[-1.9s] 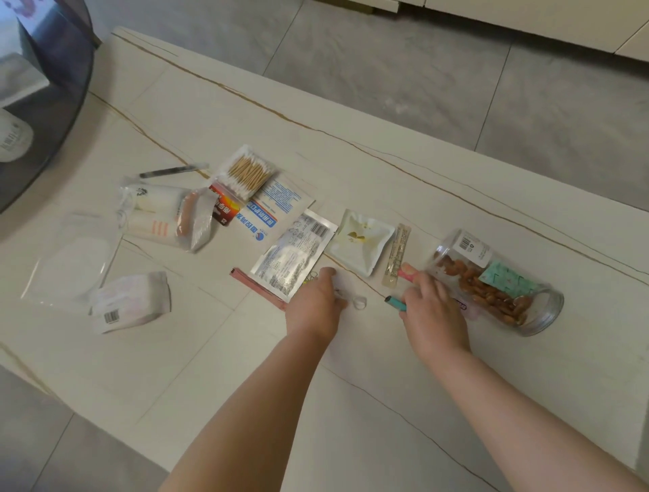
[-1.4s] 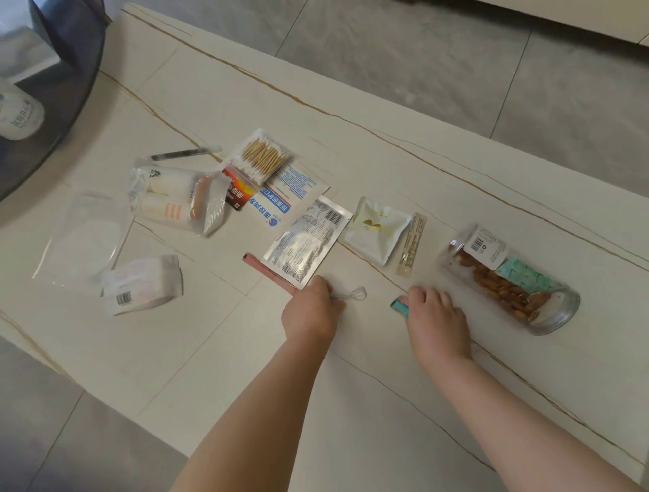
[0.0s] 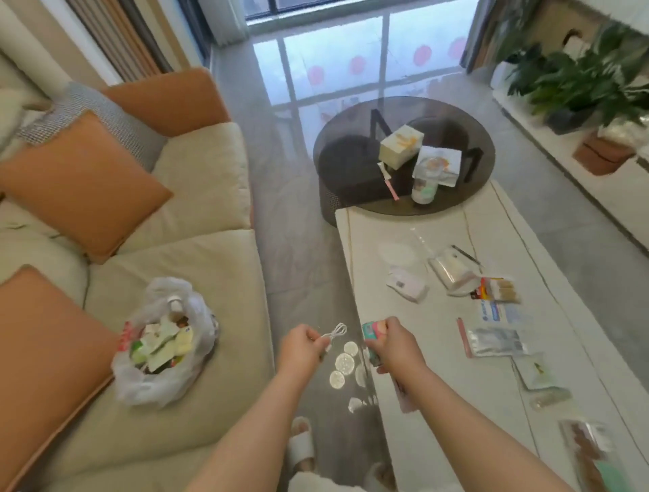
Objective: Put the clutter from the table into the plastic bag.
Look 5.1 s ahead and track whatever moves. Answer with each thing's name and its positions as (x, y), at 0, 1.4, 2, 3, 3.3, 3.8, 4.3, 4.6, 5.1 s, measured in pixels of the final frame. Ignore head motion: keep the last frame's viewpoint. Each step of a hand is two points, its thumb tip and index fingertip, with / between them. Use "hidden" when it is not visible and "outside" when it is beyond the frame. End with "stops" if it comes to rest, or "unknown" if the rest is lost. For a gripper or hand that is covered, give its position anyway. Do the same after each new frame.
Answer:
teal binder clip: (369, 331) (155, 321) stops
long pink and white packet: (393, 367) (114, 315) hidden hidden hidden hidden hidden hidden hidden
clear jar of almonds: (594, 459) (594, 459) (594, 459) (594, 459) (594, 459) (594, 459) (590, 446) (580, 441) (525, 433)
pale green sachet: (536, 371) (536, 371) (536, 371) (536, 371) (536, 371) (536, 371) (543, 373) (531, 381) (492, 378)
left hand: (330, 339)/(320, 345) (103, 329)/(110, 330) (174, 338)/(177, 341) (497, 442)/(477, 427) (530, 429)/(519, 409) (535, 416)/(539, 398) (537, 386)/(550, 365) (524, 393)/(540, 369) (500, 396)/(491, 365)
right hand: (371, 340)/(379, 333) (128, 308)/(139, 307) (208, 337)/(218, 341) (554, 480)/(556, 477) (579, 476)/(591, 475) (578, 458)/(621, 455) (564, 441)/(615, 442) (556, 448)/(607, 438) (506, 434)/(552, 430)

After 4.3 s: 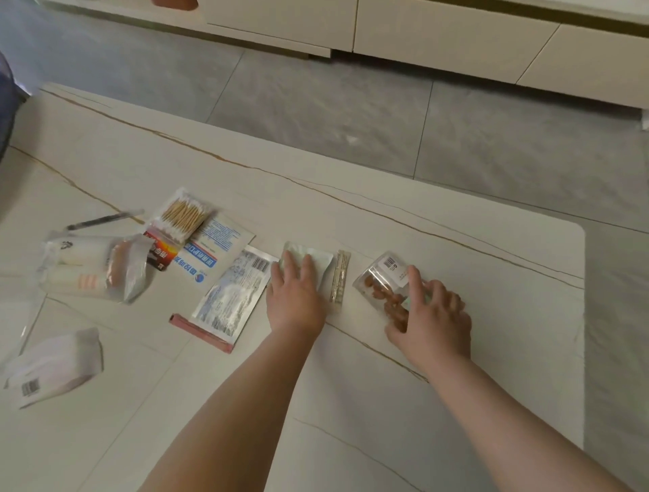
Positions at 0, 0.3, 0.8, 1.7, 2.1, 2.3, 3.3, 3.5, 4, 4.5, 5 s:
clear jar of almonds: (406, 294) (396, 302) (352, 399) hidden hidden hidden hidden hidden hidden hidden hidden
pale green sachet: (307, 266) (309, 288) (252, 375) hidden hidden hidden hidden hidden hidden hidden hidden
left hand: (317, 288)/(303, 249) (317, 312)/(302, 264) (281, 396)/(239, 354) unknown
right hand: (388, 318)/(415, 261) (391, 335)/(407, 268) (334, 441)/(367, 342) unknown

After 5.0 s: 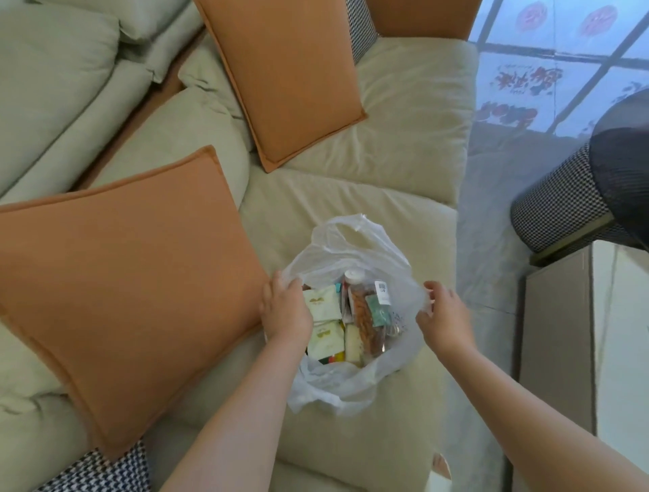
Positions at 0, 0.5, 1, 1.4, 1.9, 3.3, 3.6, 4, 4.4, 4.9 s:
left hand: (292, 298)/(298, 275) (438, 360)/(432, 343) outside outside outside outside outside outside outside outside
right hand: (424, 310)/(424, 283) (497, 367)/(493, 346) outside outside outside outside outside outside outside outside

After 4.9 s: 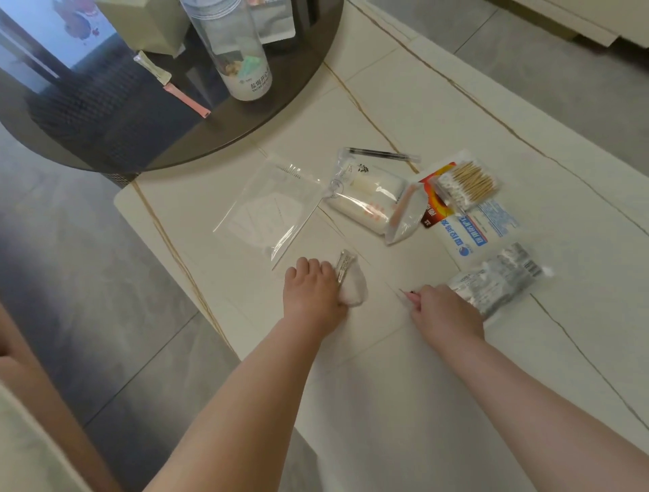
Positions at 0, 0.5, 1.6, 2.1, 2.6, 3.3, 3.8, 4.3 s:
clear beige stick packet: (343, 268) (337, 365) hidden outside outside outside hidden hidden
pink stick sachet: (411, 298) (426, 377) outside outside outside outside hidden hidden
pink stick sachet: (422, 302) (438, 378) outside outside outside outside hidden hidden
white and pink tissue pack: (335, 284) (358, 383) hidden outside outside stops
left hand: (341, 294)/(323, 271) (384, 400)/(349, 368) unknown
right hand: (414, 294)/(419, 295) (421, 379)/(417, 380) unknown

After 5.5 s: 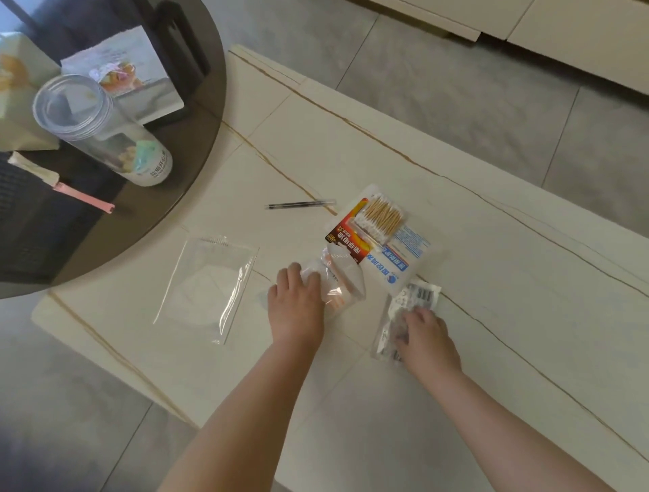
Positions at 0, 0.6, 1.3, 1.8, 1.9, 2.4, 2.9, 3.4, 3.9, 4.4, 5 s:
clear bag of bandage rolls: (316, 287) (326, 327) outside hidden hidden hidden hidden hidden hidden hidden hidden
silver foil pouch: (406, 320) (401, 328) (374, 376) outside outside hidden outside outside outside outside hidden
left hand: (323, 295)/(313, 269) (333, 340)/(295, 332) outside/(248, 460) unknown
right hand: (399, 330)/(402, 314) (389, 347)/(413, 347) (429, 458)/(408, 444) unknown

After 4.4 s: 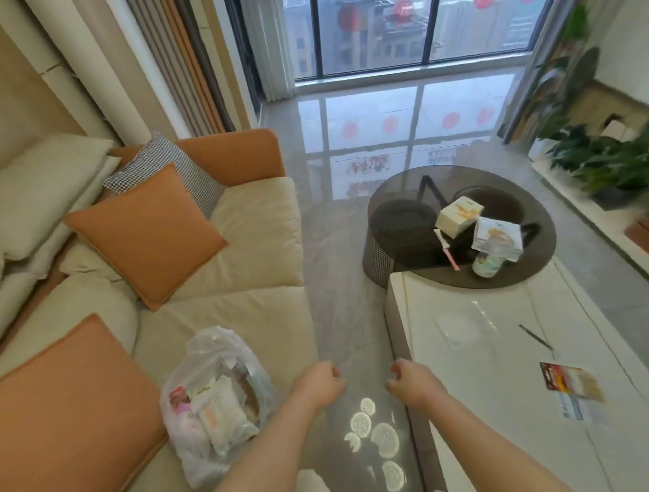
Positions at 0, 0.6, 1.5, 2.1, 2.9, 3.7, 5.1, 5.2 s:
red and orange battery card: (555, 376) (555, 376) (555, 376) (557, 378) (525, 377) (432, 332) (163, 407) (163, 399)
pack of cotton swabs: (581, 382) (581, 382) (581, 382) (580, 379) (571, 396) (489, 347) (203, 372) (194, 372)
left hand: (343, 383)/(340, 386) (540, 423)/(521, 409) (541, 374)/(536, 367) (554, 374)/(552, 363) (528, 375)/(521, 375) (424, 327)/(421, 331) (160, 422)/(162, 407) (161, 414)/(162, 399)
right hand: (390, 380)/(391, 377) (599, 455)/(598, 440) (586, 415)/(598, 418) (573, 379)/(597, 374) (577, 400)/(582, 396) (497, 355)/(496, 351) (224, 375)/(224, 370) (221, 379)/(224, 368)

